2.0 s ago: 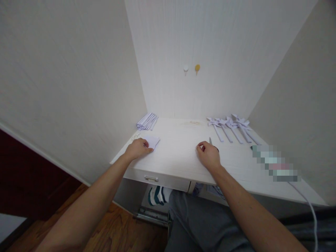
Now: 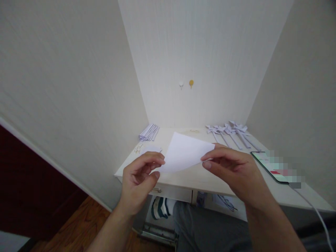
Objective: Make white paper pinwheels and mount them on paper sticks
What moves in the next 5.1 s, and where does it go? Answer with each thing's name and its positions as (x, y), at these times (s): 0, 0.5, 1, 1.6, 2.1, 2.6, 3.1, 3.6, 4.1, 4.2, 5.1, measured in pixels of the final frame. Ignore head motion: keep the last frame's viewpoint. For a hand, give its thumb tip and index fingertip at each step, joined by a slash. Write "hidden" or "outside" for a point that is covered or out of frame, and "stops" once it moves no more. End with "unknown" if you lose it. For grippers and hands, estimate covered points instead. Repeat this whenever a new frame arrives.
white square paper sheet: (184, 153) (182, 163) (188, 173) (188, 172) (189, 172) (191, 174) (194, 166) stops
left hand: (160, 171)/(162, 163) (174, 155)/(171, 156) (182, 166)/(182, 167) (182, 168)/(183, 169) (180, 168)/(183, 170) (182, 169)/(185, 174) (182, 168)/(180, 166) (185, 166)/(182, 165) stops
right hand: (202, 163)/(201, 163) (196, 171)/(196, 172) (197, 170)/(199, 172) (198, 169)/(202, 174) (199, 169)/(204, 172) (197, 171)/(197, 163) (207, 162)/(206, 163) (209, 164)/(208, 163) (207, 164)/(206, 162) (206, 164)/(204, 163) (200, 173)/(200, 163)

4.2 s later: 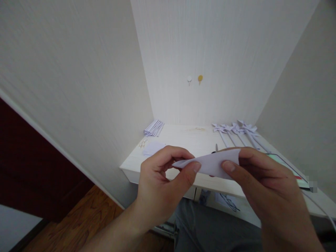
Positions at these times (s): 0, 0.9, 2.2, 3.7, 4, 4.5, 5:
white square paper sheet: (211, 165) (213, 164) (212, 168) (213, 165) (216, 162) (213, 164) (204, 155)
left hand: (197, 163)/(195, 161) (198, 162)/(194, 160) (203, 167)/(199, 164) (190, 157)/(199, 154) (195, 165)/(196, 160) (203, 163)/(201, 175) (196, 160)/(202, 169)
right hand: (219, 163)/(218, 161) (213, 172)/(214, 160) (213, 167)/(210, 163) (219, 162)/(218, 157) (219, 166)/(219, 165) (215, 175)/(209, 178) (219, 159)/(213, 148)

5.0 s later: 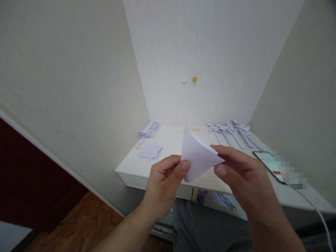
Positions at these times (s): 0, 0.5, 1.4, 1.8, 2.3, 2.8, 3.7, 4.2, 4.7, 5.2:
white square paper sheet: (197, 155) (195, 166) (199, 161) (198, 159) (190, 148) (192, 136) (191, 134) (189, 141) (189, 143) (188, 144)
left hand: (190, 160)/(196, 169) (190, 159)/(191, 159) (187, 172)/(194, 163) (183, 168)/(196, 163) (190, 137)/(188, 140) (187, 133)/(184, 135) (186, 137)/(183, 137) (189, 140)/(188, 139) stops
right hand: (212, 160)/(206, 149) (200, 165)/(198, 171) (213, 144)/(203, 148) (203, 148)/(200, 154) (188, 142)/(191, 144) (193, 139)/(196, 134) (193, 140)/(199, 134) (191, 145)/(194, 145) stops

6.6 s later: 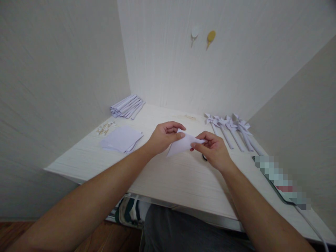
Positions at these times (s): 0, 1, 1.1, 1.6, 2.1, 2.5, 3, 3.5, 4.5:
white square paper sheet: (183, 142) (185, 141) (184, 141) (189, 138) (184, 131) (186, 133) (188, 141) (190, 146) (186, 133)
left hand: (188, 136)/(185, 132) (187, 133)/(182, 135) (188, 133)/(181, 135) (186, 133)/(179, 136) (180, 128)/(174, 132) (183, 130)/(177, 133) (187, 136)/(180, 138) (188, 140)/(182, 142) (183, 130)/(176, 133)
right hand: (189, 144)/(195, 143) (196, 134)/(198, 139) (198, 132)/(199, 140) (185, 147)/(187, 153) (184, 151)/(188, 156) (185, 148)/(186, 153) (191, 139)/(191, 147) (197, 134)/(196, 142) (187, 143)/(188, 152)

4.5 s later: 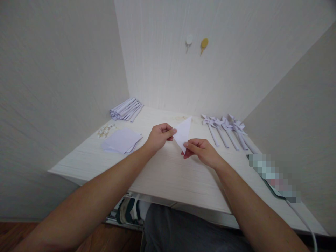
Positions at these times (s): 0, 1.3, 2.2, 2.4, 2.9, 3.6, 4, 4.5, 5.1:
white square paper sheet: (183, 134) (183, 137) (186, 151) (188, 146) (184, 141) (179, 138) (177, 136) (178, 139) (176, 145)
left hand: (179, 131)/(173, 134) (181, 134)/(175, 136) (176, 139)/(178, 137) (179, 138)/(176, 135) (176, 135)/(173, 133) (171, 133)/(167, 126) (173, 131)/(169, 129) (178, 138)/(174, 137) (181, 143)/(172, 146)
right hand: (183, 143)/(184, 152) (186, 139)/(187, 144) (185, 145)/(187, 150) (186, 142)/(182, 149) (184, 143)/(186, 139) (186, 144)/(183, 129) (181, 156)/(178, 144) (182, 146)/(181, 145) (180, 150)/(180, 150)

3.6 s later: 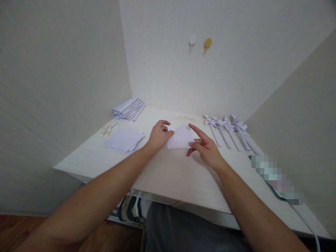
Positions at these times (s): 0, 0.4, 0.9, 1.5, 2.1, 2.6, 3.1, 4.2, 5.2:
white square paper sheet: (181, 138) (180, 136) (181, 139) (178, 145) (180, 143) (180, 147) (180, 148) (182, 149) (186, 142)
left hand: (174, 132)/(170, 125) (175, 130)/(171, 128) (180, 137)/(177, 137) (184, 143)/(175, 146) (183, 136)/(179, 139) (182, 140)/(178, 145) (182, 140)/(176, 146) (185, 142)/(184, 146) (183, 150)/(179, 152)
right hand: (188, 144)/(185, 128) (183, 155)/(180, 143) (185, 146)/(183, 145) (182, 149)/(183, 150) (187, 142)/(189, 142) (186, 145)/(187, 146) (185, 145)/(187, 147) (184, 145)/(187, 144) (189, 141)/(191, 146)

